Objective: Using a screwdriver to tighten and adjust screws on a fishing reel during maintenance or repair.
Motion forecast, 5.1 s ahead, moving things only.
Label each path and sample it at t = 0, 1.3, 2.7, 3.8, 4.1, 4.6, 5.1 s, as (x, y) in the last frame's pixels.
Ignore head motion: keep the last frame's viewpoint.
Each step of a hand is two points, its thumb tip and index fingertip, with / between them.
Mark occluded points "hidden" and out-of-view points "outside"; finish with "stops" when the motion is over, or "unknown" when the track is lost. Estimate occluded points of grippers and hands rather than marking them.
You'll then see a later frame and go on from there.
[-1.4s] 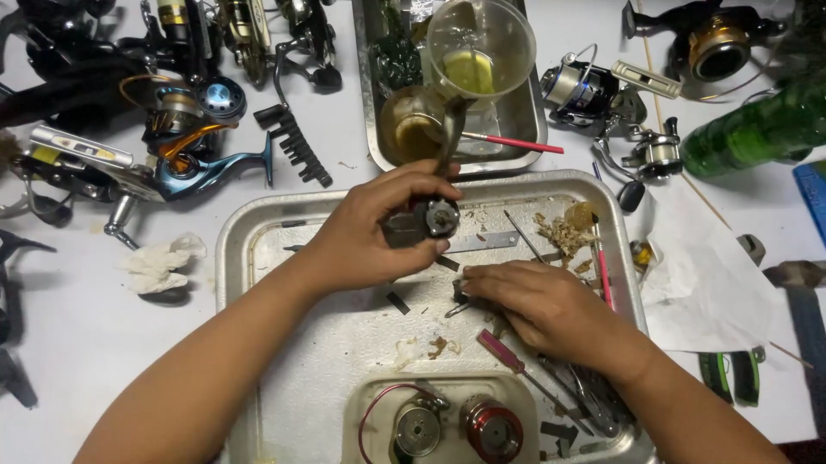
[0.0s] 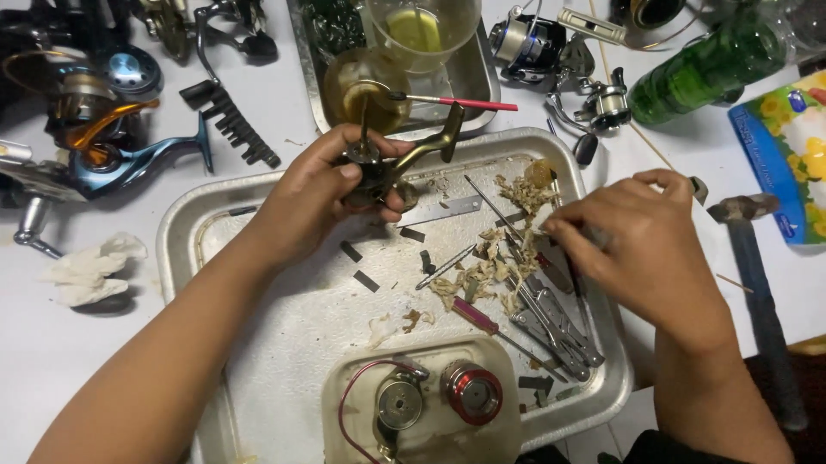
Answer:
bronze fishing reel body: (377, 175) (399, 256) (402, 263) (396, 249) (396, 255) (399, 249) (387, 241)
long screwdriver with red and clear handle: (523, 245) (677, 215) (540, 244) (544, 222) (552, 228) (558, 212) (551, 176)
left hand: (360, 171)/(389, 156) (421, 288)/(410, 271) (429, 294)/(422, 281) (413, 253)/(415, 260) (417, 262)/(406, 272) (417, 257)/(411, 266) (408, 246)/(399, 256)
right hand: (548, 231)/(551, 228) (752, 266)/(686, 192) (589, 240)/(627, 190) (646, 227)/(648, 176) (666, 248)/(662, 190) (667, 205)/(687, 133) (642, 155)/(639, 149)

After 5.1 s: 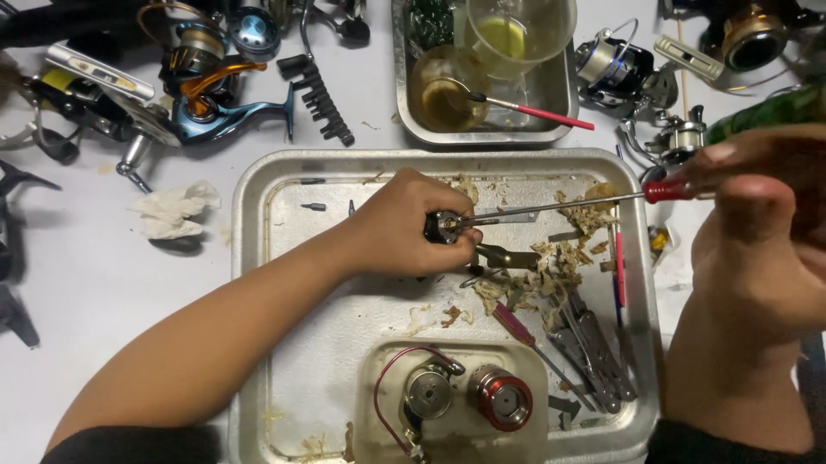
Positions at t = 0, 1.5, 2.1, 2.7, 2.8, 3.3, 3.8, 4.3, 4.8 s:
bronze fishing reel body: (452, 232) (443, 215) (444, 219) (442, 224) (442, 224) (442, 225) (442, 222) (429, 194) (424, 176)
long screwdriver with red and clear handle: (635, 195) (631, 192) (632, 203) (623, 198) (624, 202) (624, 205) (627, 205) (739, 213) (723, 208)
left hand: (472, 240)/(460, 249) (459, 224)/(450, 232) (459, 229)/(454, 231) (459, 236)/(447, 237) (461, 236)/(439, 243) (458, 235)/(428, 241) (459, 234)/(452, 232) (412, 117)/(462, 174) (387, 99)/(468, 141)
right hand: (742, 188)/(735, 182) (686, 193)/(706, 153) (667, 220)/(679, 180) (665, 204)/(683, 161) (647, 214)/(694, 154) (648, 207)/(653, 178) (653, 215)/(677, 171) (737, 152)/(737, 152) (775, 161)/(741, 165)

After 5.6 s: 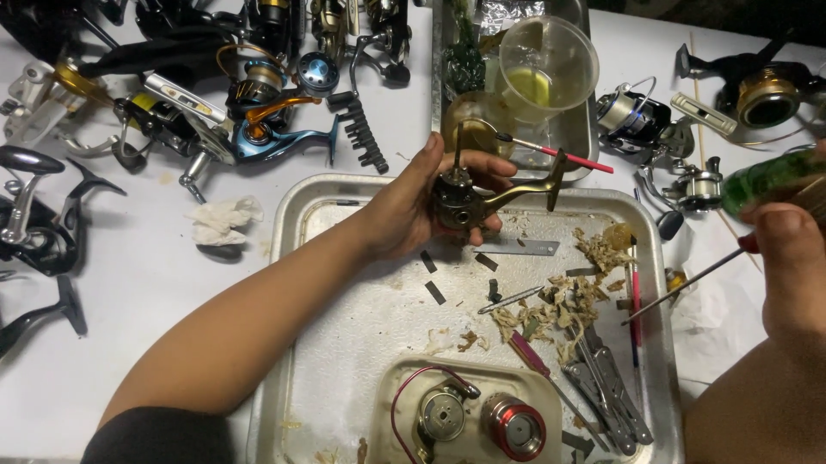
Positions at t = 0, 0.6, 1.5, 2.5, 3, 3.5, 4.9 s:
bronze fishing reel body: (463, 201) (464, 201) (478, 224) (479, 231) (479, 232) (479, 238) (467, 241)
long screwdriver with red and clear handle: (736, 254) (735, 256) hidden (658, 222) (651, 222) (653, 222) (648, 251)
left hand: (439, 138)/(509, 176) (443, 140)/(511, 177) (505, 256)/(513, 220) (507, 256)/(508, 235) (508, 258)/(508, 237) (493, 253)/(507, 243) (486, 258)/(482, 254)
right hand: (774, 214)/(749, 213) (770, 210)/(798, 152) unknown

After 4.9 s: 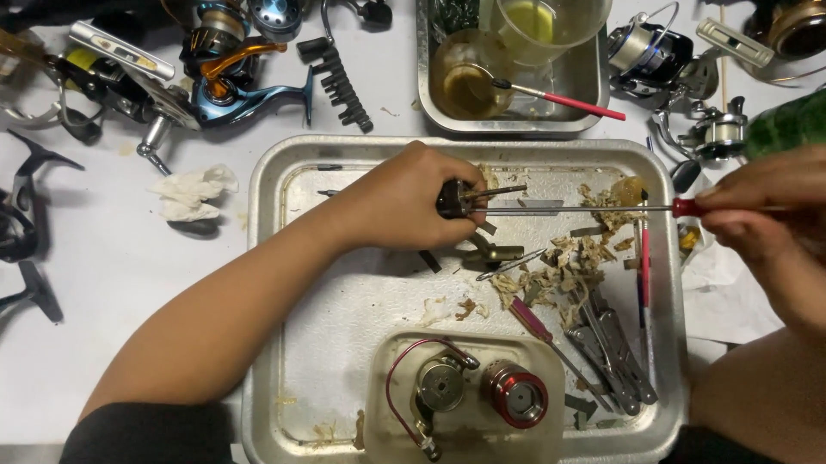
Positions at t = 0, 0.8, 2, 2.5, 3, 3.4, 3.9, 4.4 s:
bronze fishing reel body: (460, 206) (458, 215) (456, 217) (459, 217) (460, 219) (461, 220) (463, 226) (453, 221)
left hand: (481, 224)/(476, 219) (477, 232)/(462, 234) (479, 235)/(457, 231) (479, 236)/(461, 238) (480, 236)/(462, 237) (480, 237)/(470, 239) (483, 245)/(478, 242) (474, 242)/(448, 243)
right hand: (723, 206)/(699, 208) (712, 201)/(695, 169) (695, 220)/(695, 200) (698, 187)/(696, 171) (693, 199)/(698, 180) (692, 200)/(697, 180) (678, 193)/(669, 188) (662, 207)/(665, 190)

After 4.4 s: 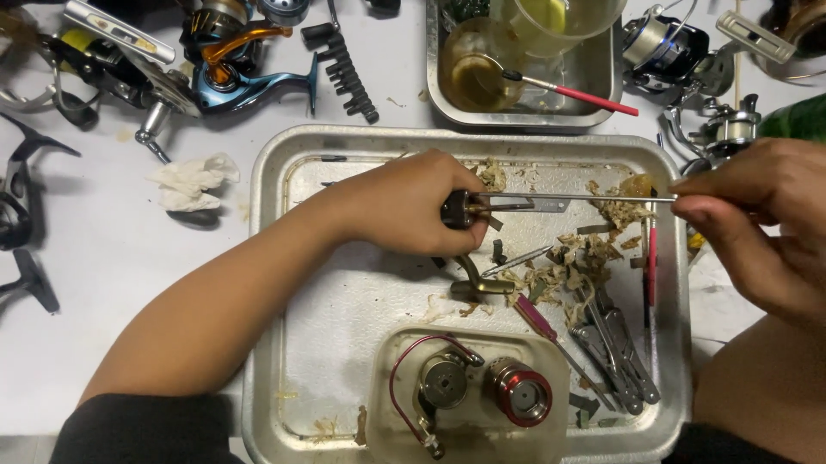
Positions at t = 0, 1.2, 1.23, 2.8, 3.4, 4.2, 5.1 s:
bronze fishing reel body: (461, 218) (461, 223) (461, 223) (456, 166) (473, 146) (474, 142) (460, 153)
long screwdriver with red and clear handle: (662, 200) (660, 205) (660, 205) hidden (666, 299) (655, 306) (655, 306)
small steel wrench: (607, 336) (607, 336) (607, 336) (607, 336) (607, 336) (608, 337) (612, 303)
left hand: (481, 239)/(455, 240) (477, 245)/(457, 247) (477, 245)/(456, 247) (489, 197)/(490, 185) (473, 147)/(498, 105) (422, 83)/(511, 87) (387, 57)/(515, 82)
right hand: (675, 208)/(678, 190) (688, 198)/(667, 172) (688, 199)/(667, 179) unknown

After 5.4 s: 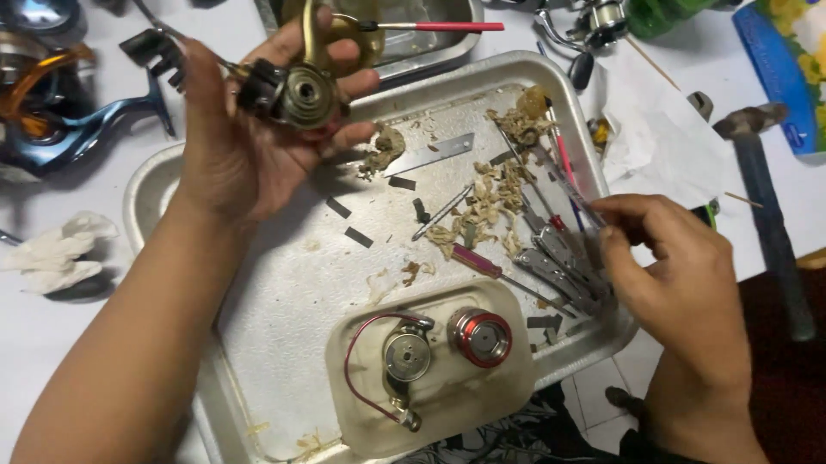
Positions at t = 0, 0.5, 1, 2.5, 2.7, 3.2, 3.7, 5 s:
bronze fishing reel body: (301, 93) (317, 97) (313, 99) (319, 116) (318, 118) (320, 117) (331, 107) (331, 95)
long screwdriver with red and clear handle: (549, 211) (549, 211) (555, 216) (479, 189) (483, 192) (483, 194) (498, 181) (535, 155)
small steel wrench: (574, 196) (515, 230) (512, 220) stops
left hand: (205, 58)/(328, 23) (334, 94)/(312, 8) (332, 103)/(323, 29) (371, 134)/(364, 78) (373, 136)/(364, 78) (372, 139)/(366, 77) (378, 149)/(361, 57) (300, 107)/(337, 21)
right hand: (609, 235)/(593, 211) (549, 257)/(536, 241) (566, 233)/(573, 233) (519, 216)/(511, 192) (522, 216)/(513, 191) (520, 220)/(513, 193) (529, 205)/(522, 181) (543, 189)/(532, 165)

